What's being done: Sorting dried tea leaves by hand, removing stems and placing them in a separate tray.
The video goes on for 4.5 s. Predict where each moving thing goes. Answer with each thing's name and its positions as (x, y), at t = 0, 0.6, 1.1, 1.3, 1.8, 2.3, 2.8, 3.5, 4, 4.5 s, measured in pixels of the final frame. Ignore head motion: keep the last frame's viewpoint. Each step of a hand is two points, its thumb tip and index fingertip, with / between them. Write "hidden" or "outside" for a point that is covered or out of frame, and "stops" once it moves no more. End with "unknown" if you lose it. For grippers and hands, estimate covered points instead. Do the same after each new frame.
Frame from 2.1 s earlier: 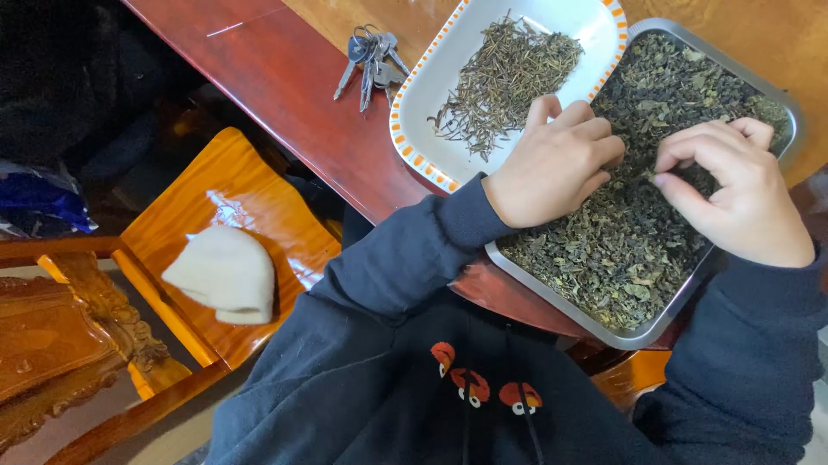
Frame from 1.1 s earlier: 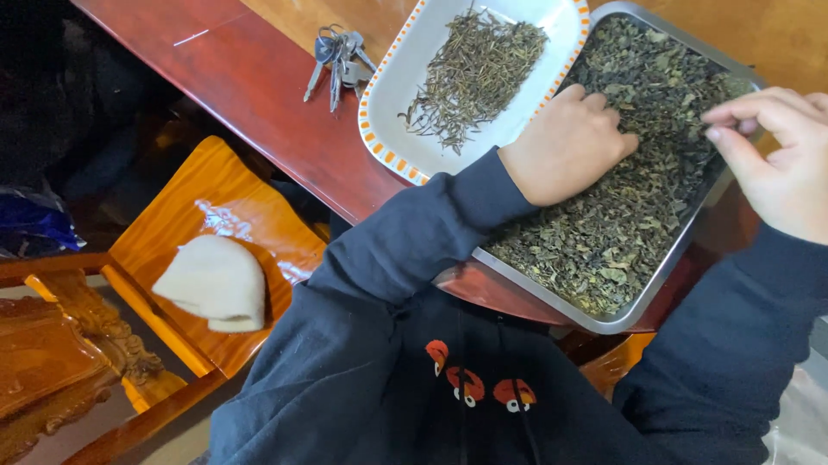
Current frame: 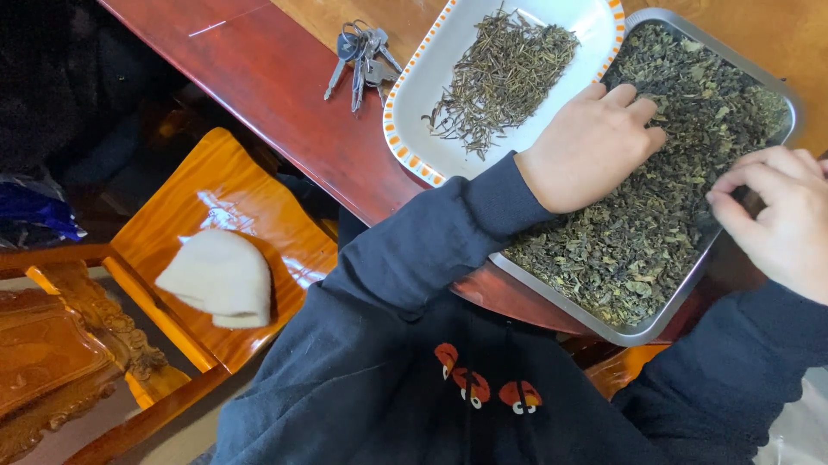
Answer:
left hand: (632, 141)/(636, 149) (628, 141)/(634, 150) (626, 141)/(637, 149) (624, 143)/(635, 147) (623, 142)/(633, 151) (666, 184)/(687, 165) (653, 148)/(667, 154) (632, 152)/(618, 161) (621, 141)/(611, 148) (610, 133)/(606, 145)
right hand: (713, 190)/(718, 192) (693, 206)/(698, 201) (722, 165)/(723, 141) (705, 190)/(707, 182) (686, 200)/(694, 198) (699, 175)/(715, 172) (688, 178)/(691, 147) (723, 197)/(683, 194) (713, 189)/(683, 196) (695, 185)/(653, 164)

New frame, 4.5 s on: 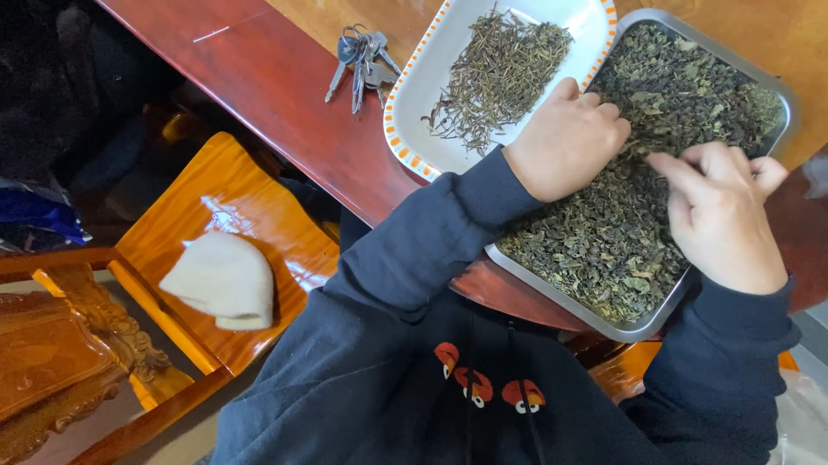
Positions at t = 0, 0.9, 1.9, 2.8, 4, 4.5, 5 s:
left hand: (606, 133)/(603, 145) (606, 89)/(605, 86) (595, 190)/(595, 203) (587, 192)/(589, 205) (626, 158)/(610, 166) (570, 138)/(575, 146) (605, 179)/(591, 184)
right hand: (691, 184)/(650, 163) (631, 191)/(588, 175) (647, 228)/(628, 209) (650, 219)/(645, 208) (703, 167)/(709, 151) (690, 219)/(696, 207) (641, 217)/(629, 200)

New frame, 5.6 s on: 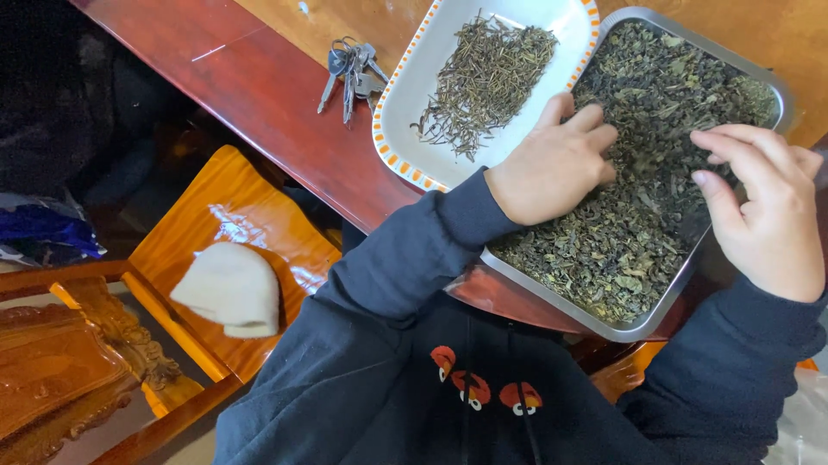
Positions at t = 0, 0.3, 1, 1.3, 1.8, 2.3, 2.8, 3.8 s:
left hand: (602, 180)/(594, 186) (593, 172)/(575, 179) (613, 151)/(643, 132) (585, 127)/(576, 139) (587, 167)/(578, 175) (589, 168)/(582, 175) (602, 151)/(603, 158) (518, 101)/(536, 110)
right hand: (698, 170)/(694, 136) (704, 167)/(696, 161) (677, 181)/(676, 132) (696, 175)/(691, 159) (675, 188)/(663, 185) (668, 190)/(668, 189) (695, 169)/(707, 147) (680, 181)/(681, 182)

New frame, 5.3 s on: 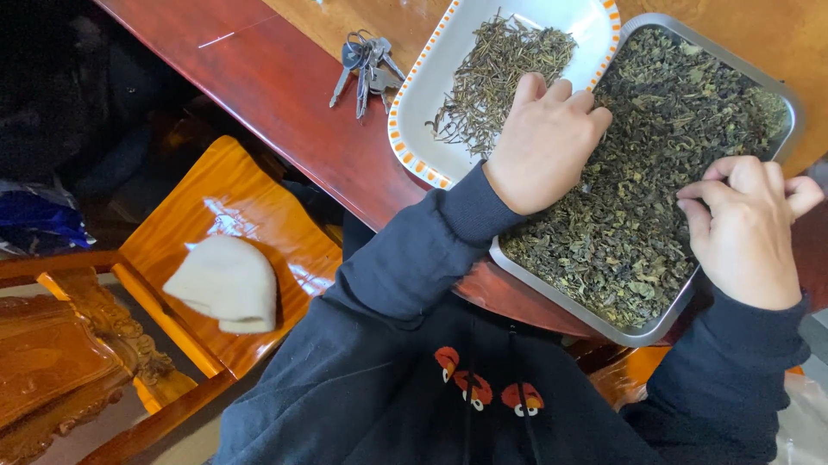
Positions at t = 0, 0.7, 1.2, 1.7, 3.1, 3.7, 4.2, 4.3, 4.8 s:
left hand: (575, 124)/(579, 142) (602, 132)/(591, 144) (640, 193)/(636, 189) (640, 168)/(619, 174) (555, 96)/(553, 108) (585, 196)/(575, 199) (592, 171)/(622, 176) (593, 158)/(638, 148) (589, 138)/(619, 132)
right hand: (685, 198)/(684, 201) (696, 203)/(697, 202) (676, 196)/(671, 203) (675, 208)/(680, 201) (639, 220)/(641, 212) (656, 263)/(667, 269) (661, 212)/(653, 185) (672, 203)/(668, 166) (646, 212)/(635, 204)

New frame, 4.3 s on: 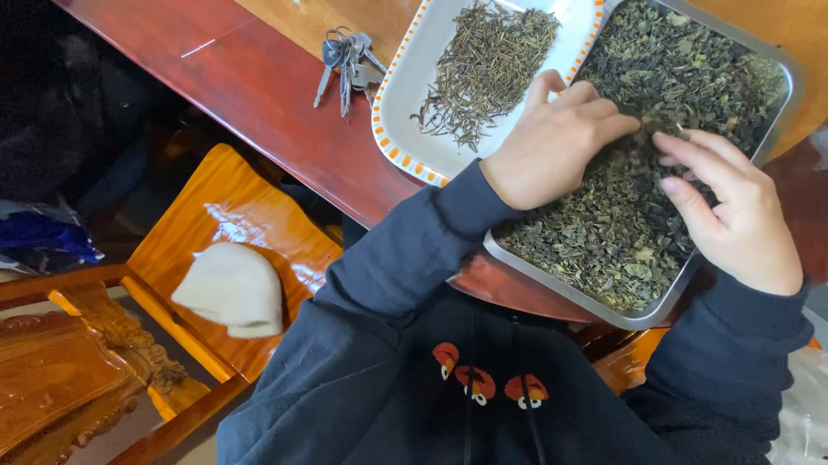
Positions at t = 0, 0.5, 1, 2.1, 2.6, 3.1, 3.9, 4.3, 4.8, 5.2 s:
left hand: (585, 137)/(631, 123) (580, 116)/(610, 108) (581, 127)/(592, 127) (607, 151)/(596, 160) (623, 144)/(610, 151) (631, 122)/(642, 118) (614, 108)/(625, 111) (603, 130)/(595, 126) (597, 140)/(589, 133) (595, 153)/(585, 161)
right hand: (669, 177)/(662, 139) (644, 189)/(632, 182) (660, 177)/(660, 182) (678, 127)/(667, 127) unknown

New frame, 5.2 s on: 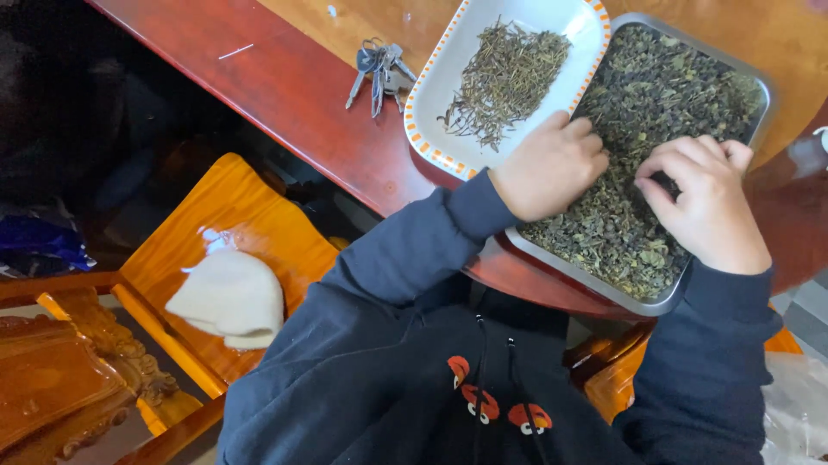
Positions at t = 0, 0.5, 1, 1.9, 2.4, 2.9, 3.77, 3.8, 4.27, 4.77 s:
thin dried tea stem: hidden (594, 116) (601, 129) (614, 155) (619, 154) hidden hidden hidden hidden hidden
left hand: (595, 165)/(586, 172) (583, 123)/(580, 124) (596, 137)/(590, 131) (608, 151)/(599, 156) (629, 157)/(604, 154) (616, 142)/(598, 145) (549, 122)/(529, 132) (557, 133)/(534, 139) (551, 170)/(554, 157) (632, 267)/(612, 275)
right hand: (641, 179)/(644, 183) (611, 119)/(604, 116) (631, 140)/(633, 140) (620, 153)/(625, 152) (621, 148)/(627, 153) (661, 144)/(657, 131) (708, 142)/(708, 126) (711, 152)/(714, 133) (738, 172)/(750, 124) (726, 152)/(725, 130)

